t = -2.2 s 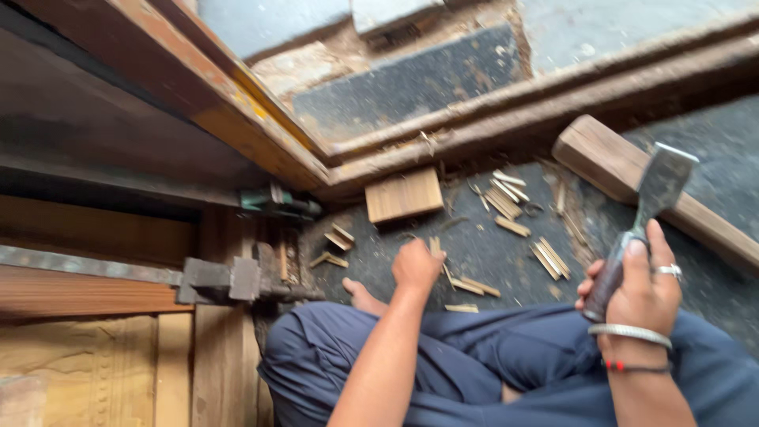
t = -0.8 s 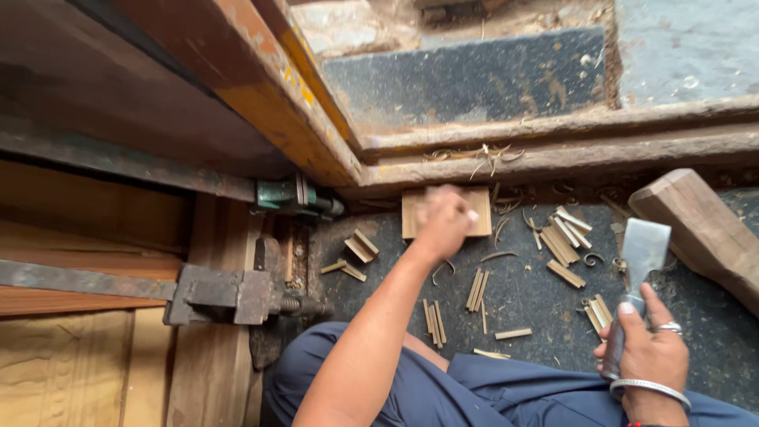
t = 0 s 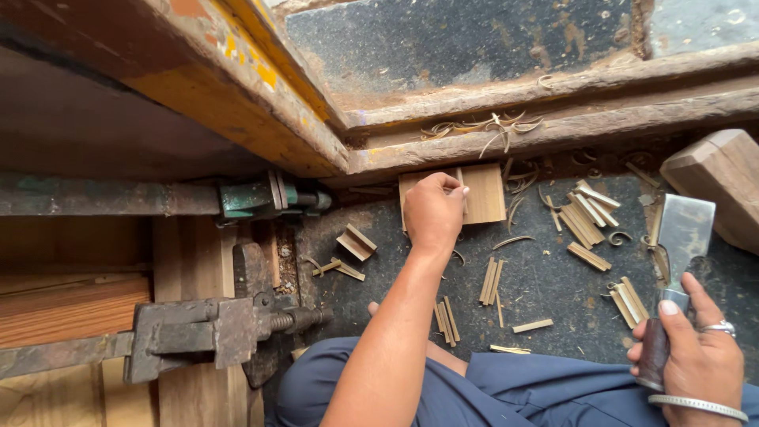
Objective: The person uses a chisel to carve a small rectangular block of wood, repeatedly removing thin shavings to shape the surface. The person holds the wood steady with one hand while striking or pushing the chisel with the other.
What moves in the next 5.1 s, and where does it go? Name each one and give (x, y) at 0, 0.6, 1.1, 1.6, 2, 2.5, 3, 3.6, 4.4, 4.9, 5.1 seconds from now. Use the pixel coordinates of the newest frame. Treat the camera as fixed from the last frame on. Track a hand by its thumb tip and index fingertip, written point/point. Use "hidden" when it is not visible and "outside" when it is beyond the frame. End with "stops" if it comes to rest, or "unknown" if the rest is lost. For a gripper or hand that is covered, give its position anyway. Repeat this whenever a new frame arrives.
wide steel chisel with dark handle: (674, 292) (497, 286) (484, 278) (476, 240) (500, 239) (536, 272) (510, 281) (495, 280) (503, 258) (486, 276) (480, 271)
left hand: (466, 187)/(460, 186) (501, 268)/(482, 283) (489, 276)/(481, 273) (482, 227)/(475, 232) (512, 219)/(492, 229) (475, 184)/(460, 196) (484, 205)/(467, 238) (491, 248)/(473, 267) (518, 242)/(499, 258) (494, 263)/(481, 268) (494, 264)/(475, 265)
right hand: (667, 308)/(687, 283) (499, 308)/(500, 276) (488, 302)/(488, 276) (477, 255)/(483, 228) (502, 256)/(500, 231) (535, 292)/(542, 264) (512, 301)/(519, 269) (498, 303)/(499, 277) (511, 278)/(504, 254) (493, 293)/(486, 272) (487, 293)/(483, 269)

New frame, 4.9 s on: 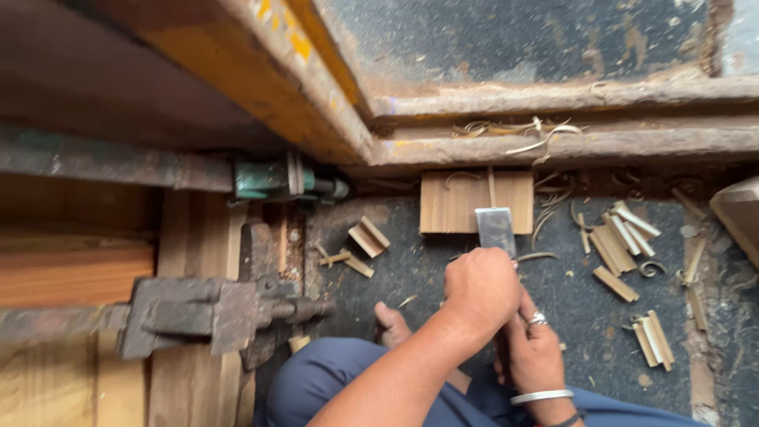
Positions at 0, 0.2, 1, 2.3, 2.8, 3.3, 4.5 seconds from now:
wide steel chisel with dark handle: (502, 288) (496, 282) (549, 295) (500, 301) (501, 251) (517, 297) (539, 253)
left hand: (513, 276)/(497, 279) (513, 276)/(492, 275) (496, 203)/(481, 206) (514, 283)/(491, 294) (518, 226)/(497, 243) (530, 276)/(512, 290) (506, 224)/(482, 224)
right hand: (507, 306)/(501, 283) (500, 306)/(499, 279) (550, 309)/(557, 291) (499, 327)/(505, 304) (511, 266)/(504, 242) (526, 315)/(519, 289) (545, 273)/(549, 244)

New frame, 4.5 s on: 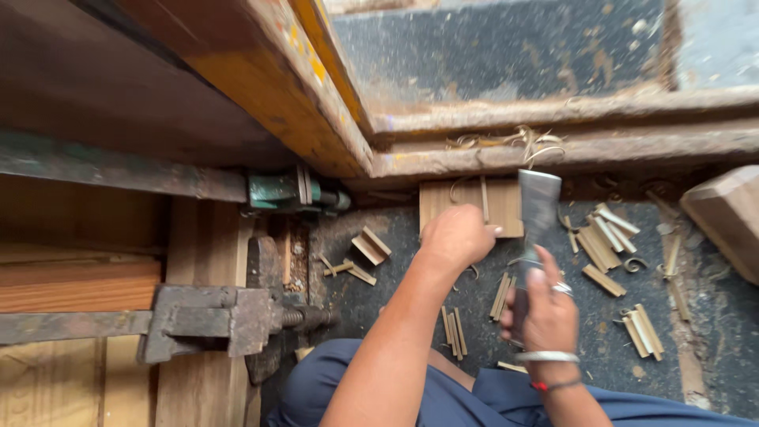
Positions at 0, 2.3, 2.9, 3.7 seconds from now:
wide steel chisel with dark handle: (529, 255) (733, 334) (502, 286) (498, 239)
left hand: (497, 230)/(475, 232) (494, 176)/(482, 179) (508, 265)/(488, 277) (510, 217)/(497, 231)
right hand: (536, 273)/(538, 246) (700, 319)/(718, 289) (504, 305)/(508, 283) (502, 262)/(507, 242)

